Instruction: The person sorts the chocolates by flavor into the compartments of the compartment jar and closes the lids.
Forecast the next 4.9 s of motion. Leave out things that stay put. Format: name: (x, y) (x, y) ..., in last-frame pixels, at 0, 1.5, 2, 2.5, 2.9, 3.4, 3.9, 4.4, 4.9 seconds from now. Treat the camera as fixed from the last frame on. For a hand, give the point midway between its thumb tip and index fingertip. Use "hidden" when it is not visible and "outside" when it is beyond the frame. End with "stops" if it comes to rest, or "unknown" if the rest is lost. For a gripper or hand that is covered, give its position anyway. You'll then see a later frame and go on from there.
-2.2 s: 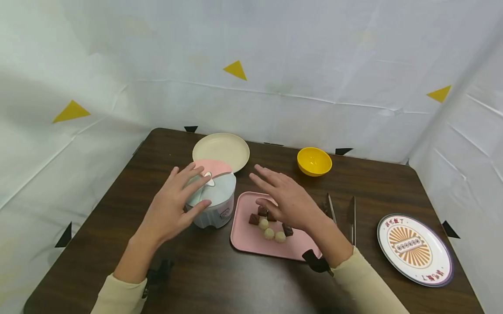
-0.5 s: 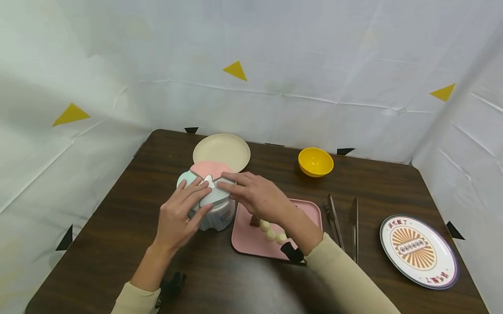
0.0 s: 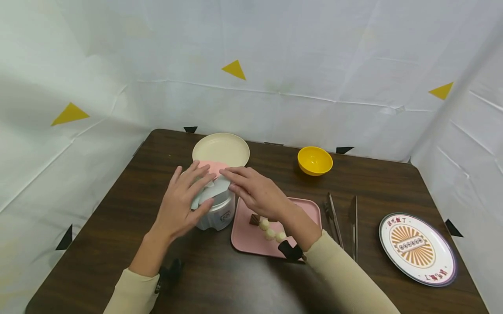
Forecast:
light blue jar lid flap: (212, 189) (213, 177) (214, 177) (214, 176) (214, 177) (214, 176) (214, 176) hidden hidden
metal tongs: (345, 230) (345, 230) (345, 230) (345, 230) (345, 230) (346, 230) (350, 230) (353, 223) (326, 221)
right hand: (229, 180) (233, 176) (265, 185) (346, 211) (346, 225) (344, 229) (349, 230) (353, 222) (328, 222)

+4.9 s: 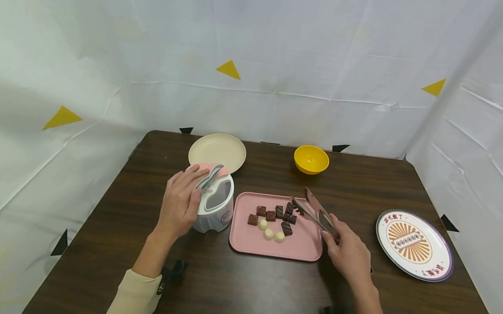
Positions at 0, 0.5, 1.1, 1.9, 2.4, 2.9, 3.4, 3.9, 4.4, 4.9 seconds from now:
metal tongs: (322, 220) (312, 217) (312, 216) (317, 218) (317, 219) (316, 219) (317, 216) (307, 206) (268, 201) (247, 199)
dark chocolate piece: (289, 208) (289, 208) (289, 208) (290, 206) (290, 205) (291, 205) (293, 203) (281, 192) (239, 187) (217, 187)
right hand: (326, 220) (316, 216) (315, 213) (319, 215) (321, 216) (319, 216) (322, 215) (313, 209) (282, 206) (260, 203)

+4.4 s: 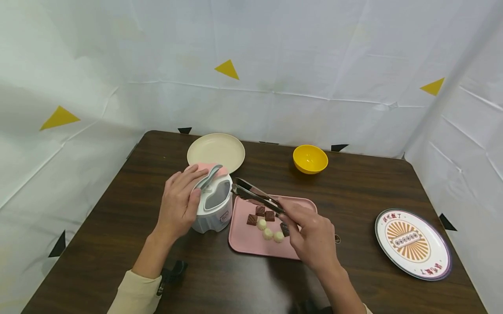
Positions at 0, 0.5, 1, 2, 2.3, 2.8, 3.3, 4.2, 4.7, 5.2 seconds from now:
metal tongs: (267, 201) (246, 200) (243, 200) (266, 201) (293, 206) (313, 216) (315, 223) (314, 227) (315, 227) (314, 216)
dark chocolate piece: (238, 188) (216, 187) (213, 187) hidden hidden hidden hidden hidden hidden hidden
dark chocolate piece: (289, 219) (289, 219) (289, 219) (289, 219) (289, 219) (289, 219) (289, 219) (291, 217) (291, 216) (290, 201)
right hand: (281, 206) (259, 203) (257, 203) (274, 205) (297, 206) (317, 217) (319, 223) (318, 226) (319, 226) (320, 218)

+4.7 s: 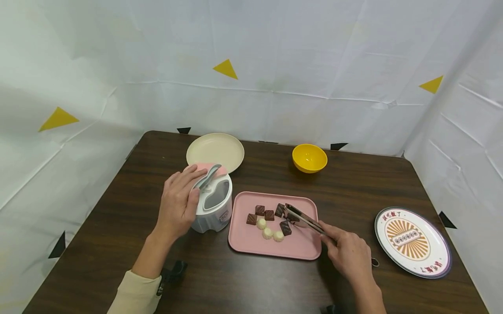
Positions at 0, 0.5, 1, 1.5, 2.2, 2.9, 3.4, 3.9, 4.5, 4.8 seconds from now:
metal tongs: (314, 226) (313, 215) (288, 202) (250, 198) (242, 198) (260, 196) (300, 202) (304, 216) stops
dark chocolate piece: (291, 215) (289, 200) (261, 187) (220, 184) (214, 186) hidden hidden hidden hidden hidden
right hand: (318, 225) (319, 216) (298, 206) (264, 201) (256, 201) (270, 200) (304, 203) (309, 216) stops

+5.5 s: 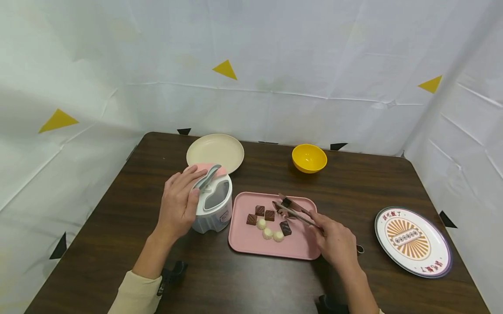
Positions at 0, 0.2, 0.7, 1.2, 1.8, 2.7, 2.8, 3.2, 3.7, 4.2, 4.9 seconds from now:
metal tongs: (306, 217) (306, 217) (300, 206) (261, 200) (243, 200) (244, 199) (246, 199) (277, 198) (307, 215) (309, 231) (309, 234)
dark chocolate piece: (282, 208) (283, 207) (274, 191) (234, 188) (218, 190) hidden hidden hidden hidden hidden hidden
right hand: (310, 217) (311, 217) (305, 207) (275, 204) (258, 204) (258, 204) (261, 204) (284, 202) (309, 218) (312, 232) (313, 235)

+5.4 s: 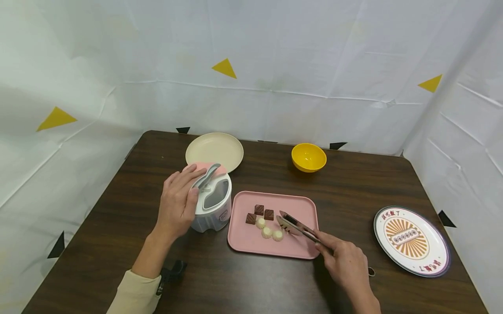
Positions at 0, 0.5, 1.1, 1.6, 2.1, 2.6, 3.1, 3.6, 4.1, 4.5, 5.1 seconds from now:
metal tongs: (309, 234) (310, 227) (308, 234) (307, 234) (308, 235) (305, 221) (264, 201) (245, 198) (243, 196) (254, 196) (326, 213)
dark chocolate piece: (285, 224) (285, 226) (285, 226) (285, 226) (285, 224) (279, 205) (235, 183) (216, 180) hidden hidden hidden
right hand: (314, 235) (314, 227) (313, 233) (313, 236) (314, 235) (310, 223) (274, 204) (255, 199) (255, 200) (265, 199) (326, 209)

